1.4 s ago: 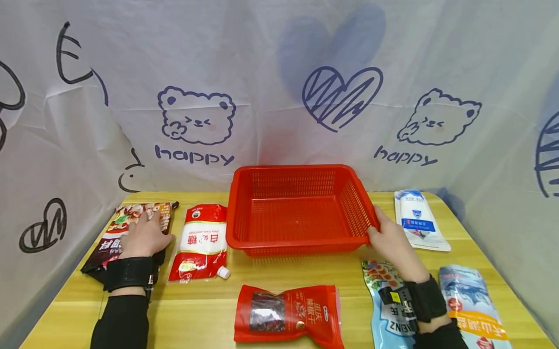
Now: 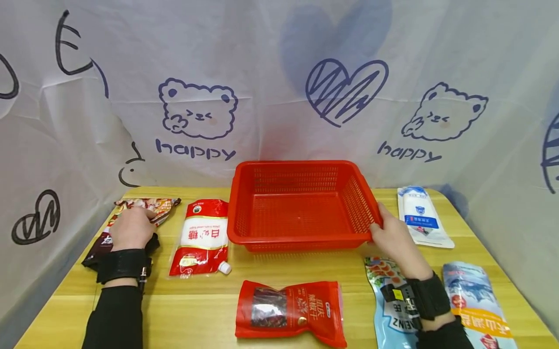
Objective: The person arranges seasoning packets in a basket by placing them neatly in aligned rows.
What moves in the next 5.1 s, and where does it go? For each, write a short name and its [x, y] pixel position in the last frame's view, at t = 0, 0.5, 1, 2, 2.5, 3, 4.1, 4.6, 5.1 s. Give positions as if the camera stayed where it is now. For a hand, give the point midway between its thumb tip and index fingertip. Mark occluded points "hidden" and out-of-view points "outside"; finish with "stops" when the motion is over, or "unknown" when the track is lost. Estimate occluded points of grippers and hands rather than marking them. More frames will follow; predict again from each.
dark fish seasoning packet: [131, 232] [140, 219] [146, 205] [182, 188] [226, 201] [253, 220] [282, 201] [282, 195] [276, 205]
left hand: [160, 218] [153, 208] [152, 191] [186, 179] [233, 199] [274, 226] [263, 204] [240, 188] [257, 200]
right hand: [366, 210] [365, 210] [366, 210] [364, 196] [315, 202] [304, 203] [329, 191] [337, 188] [319, 197]

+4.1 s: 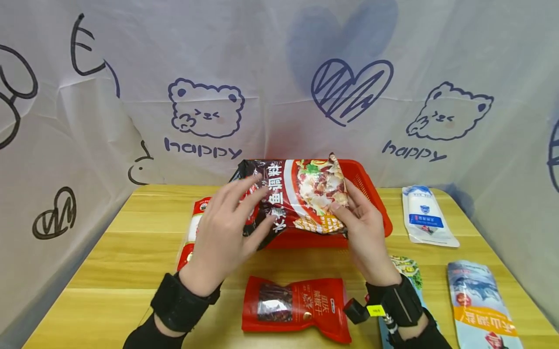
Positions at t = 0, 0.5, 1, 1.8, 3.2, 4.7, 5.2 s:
dark fish seasoning packet: [289, 196] [288, 190] [283, 201] [268, 202] [284, 264] [350, 172] [358, 175]
left hand: [270, 201] [247, 185] [263, 197] [252, 191] [279, 242] [262, 226] [263, 235]
right hand: [335, 189] [342, 186] [324, 194] [312, 200] [301, 234] [357, 165] [363, 173]

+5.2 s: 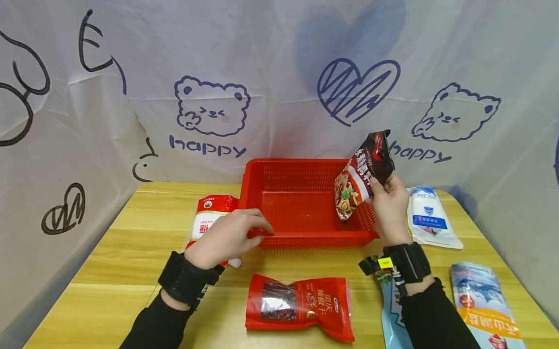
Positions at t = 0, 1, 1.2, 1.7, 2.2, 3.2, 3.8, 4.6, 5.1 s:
dark fish seasoning packet: [362, 175] [367, 189] stops
red and white spouted sugar pouch: [209, 221] [209, 221] [209, 221] [209, 221] [209, 221] [209, 221] [209, 221] [220, 230] [219, 230]
left hand: [267, 234] [268, 235] [268, 235] [267, 234] [264, 234] [208, 179] [201, 203] [210, 218] [204, 207]
right hand: [368, 173] [384, 187] [389, 186] [386, 179] [335, 206] [315, 232] stops

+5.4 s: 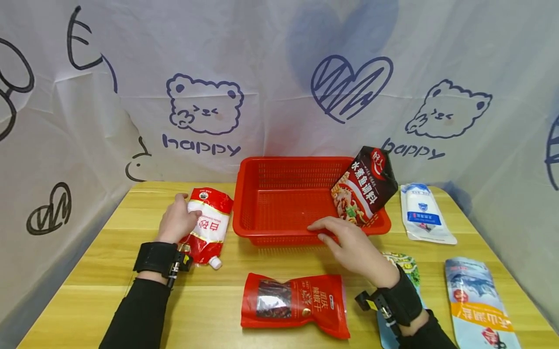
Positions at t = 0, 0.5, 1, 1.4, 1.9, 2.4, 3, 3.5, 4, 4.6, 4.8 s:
red and white spouted sugar pouch: [206, 226] [200, 215] [198, 203] [200, 198] [217, 203] [247, 214] [277, 236] [283, 250] [284, 248] [296, 224] [300, 215]
left hand: [196, 201] [187, 191] [181, 179] [183, 173] [204, 175] [232, 184] [269, 204] [283, 218] [283, 216] [261, 197] [258, 194]
right hand: [310, 230] [309, 230] [309, 230] [309, 230] [310, 230] [308, 228] [317, 207] [308, 216] [311, 216] [335, 200] [342, 196]

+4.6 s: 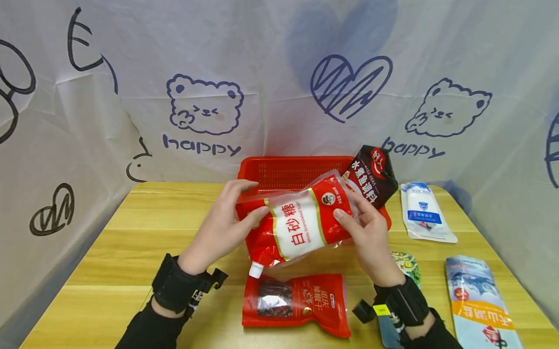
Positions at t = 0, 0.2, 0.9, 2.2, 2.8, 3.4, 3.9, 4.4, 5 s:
red and white spouted sugar pouch: [296, 222] [300, 213] [298, 211] [302, 233] [298, 241] [298, 226] [296, 212] stops
left hand: [262, 197] [258, 194] [267, 204] [273, 216] [277, 219] [265, 198] [276, 207] [282, 218] [278, 213]
right hand: [335, 199] [342, 195] [339, 195] [321, 221] [312, 236] [315, 223] [317, 215] [313, 215] [319, 211]

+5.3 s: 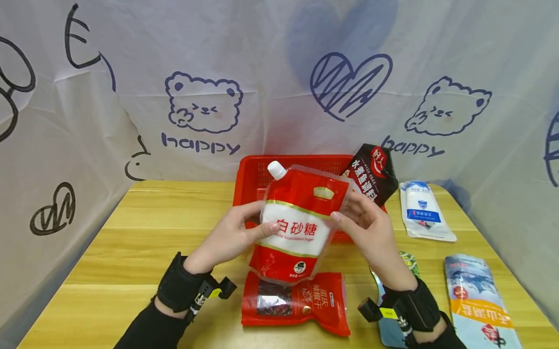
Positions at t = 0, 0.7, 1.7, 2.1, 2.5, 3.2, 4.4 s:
red and white spouted sugar pouch: [299, 224] [296, 256] [310, 221] [329, 186] [335, 177] [339, 187] [336, 187]
left hand: [278, 218] [287, 238] [276, 208] [271, 209] [269, 226] stops
right hand: [332, 201] [320, 221] [332, 194] [352, 164] [352, 154] [344, 162] [346, 169]

